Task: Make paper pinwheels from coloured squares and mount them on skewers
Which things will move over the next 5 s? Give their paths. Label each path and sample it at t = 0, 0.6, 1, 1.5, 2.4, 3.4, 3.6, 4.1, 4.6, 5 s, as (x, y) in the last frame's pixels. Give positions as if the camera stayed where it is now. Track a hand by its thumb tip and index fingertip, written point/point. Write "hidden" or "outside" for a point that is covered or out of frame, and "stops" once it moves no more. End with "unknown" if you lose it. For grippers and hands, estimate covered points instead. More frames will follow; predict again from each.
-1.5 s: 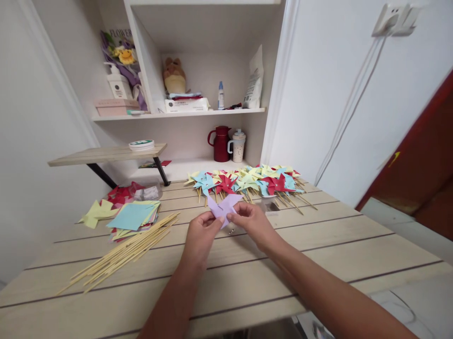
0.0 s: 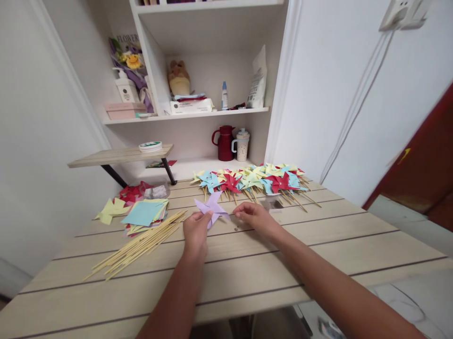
right hand: (236, 214)/(236, 216) (241, 223)/(238, 221) (242, 227)/(238, 224) (243, 224)/(241, 227) (241, 219)/(237, 220) (236, 218)/(231, 218) (238, 215)/(233, 214) (240, 217)/(240, 217) (246, 233)/(246, 234) (242, 230)/(245, 229)

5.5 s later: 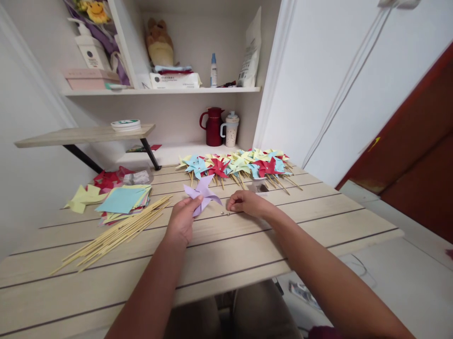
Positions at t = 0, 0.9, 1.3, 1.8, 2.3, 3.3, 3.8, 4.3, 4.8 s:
purple paper pinwheel: (202, 193) (202, 194) (202, 194) (199, 192) (203, 189) (214, 192) stops
right hand: (232, 211)/(230, 212) (231, 216)/(229, 215) (231, 216)/(230, 216) (230, 191)/(231, 192) (217, 199)/(219, 198) (219, 197)/(221, 201) (219, 197)/(220, 200) (219, 196)/(218, 200) (218, 198)/(219, 204)

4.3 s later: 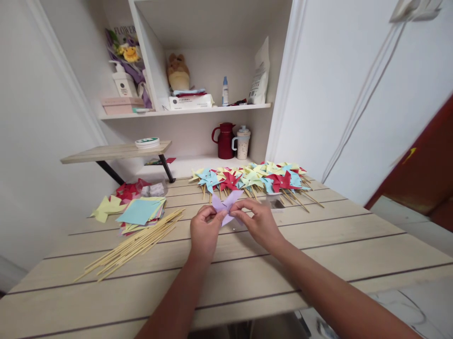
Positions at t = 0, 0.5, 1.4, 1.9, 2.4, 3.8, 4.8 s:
right hand: (232, 211)/(231, 216) (231, 213)/(233, 220) (231, 212)/(234, 214) (234, 211)/(235, 215) (233, 211)/(234, 216) (233, 209)/(234, 186) (230, 204)/(233, 187)

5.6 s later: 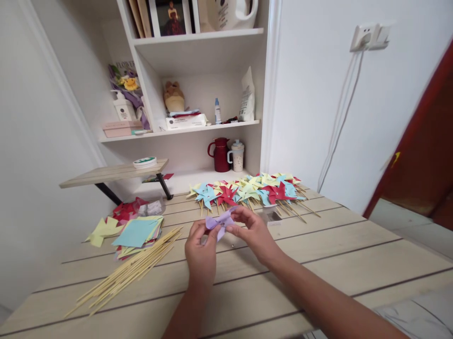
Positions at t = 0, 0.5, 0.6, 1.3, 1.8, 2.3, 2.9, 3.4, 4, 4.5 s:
purple paper pinwheel: (221, 223) (234, 230) (235, 233) (230, 227) (225, 224) (239, 237) (240, 239) (248, 217) stops
left hand: (218, 226)/(218, 225) (217, 235)/(228, 233) (217, 237)/(229, 233) (224, 231)/(227, 231) (225, 229)/(223, 226) (218, 235)/(229, 235) (222, 237)/(232, 235) (220, 231)/(219, 219) (150, 253)/(151, 254) (158, 259)/(158, 263)
right hand: (226, 228)/(228, 215) (229, 233)/(233, 222) (231, 234)/(235, 230) (228, 233)/(233, 232) (228, 229)/(234, 225) (235, 233)/(237, 235) (239, 230)/(236, 235) (248, 217)/(250, 215) stops

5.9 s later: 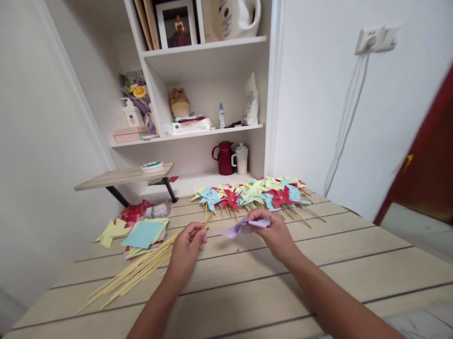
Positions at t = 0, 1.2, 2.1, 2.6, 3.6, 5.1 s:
purple paper pinwheel: (244, 226) (242, 240) (243, 245) stops
wooden skewer: (206, 224) (219, 225) (227, 234) (229, 236) (230, 238) (230, 239)
left hand: (207, 229)/(208, 231) (211, 230)/(216, 228) (219, 239)/(223, 235) (219, 239)/(224, 236) (218, 243)/(228, 239) (216, 245)/(225, 239)
right hand: (244, 225)/(248, 224) (244, 233)/(243, 236) (243, 241)/(242, 240) (246, 242)/(245, 240) stops

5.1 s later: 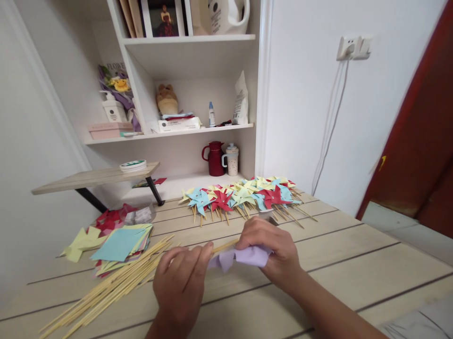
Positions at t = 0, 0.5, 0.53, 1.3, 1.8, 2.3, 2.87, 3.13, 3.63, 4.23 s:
purple paper pinwheel: (237, 257) (236, 258) (236, 257) (226, 231) (204, 219) (198, 220) (188, 217) (184, 218) (198, 201) (214, 192)
wooden skewer: (218, 249) (217, 252) (217, 252) hidden hidden hidden (201, 254) (203, 249) (210, 231) (220, 213)
small metal thumbtack: hidden hidden hidden (226, 231) (204, 218) (198, 219) (189, 216) (184, 217) (199, 200) (215, 191)
left hand: (202, 256)/(212, 249) (199, 260)/(210, 251) (199, 261)/(210, 251) (201, 247)/(213, 241) (204, 239)/(204, 235) (205, 239)/(203, 236) (199, 233)/(200, 228) (197, 231)/(201, 227) (207, 235)/(208, 232) (192, 236)/(195, 235)
right hand: (237, 250)/(237, 251) (235, 251)/(233, 243) (234, 253)/(233, 244) (236, 224)/(234, 216) (240, 218)/(233, 213) (222, 240)/(222, 249) (209, 270)/(208, 270) (214, 263)/(213, 270) (216, 249)/(219, 257) (222, 223)/(226, 229)

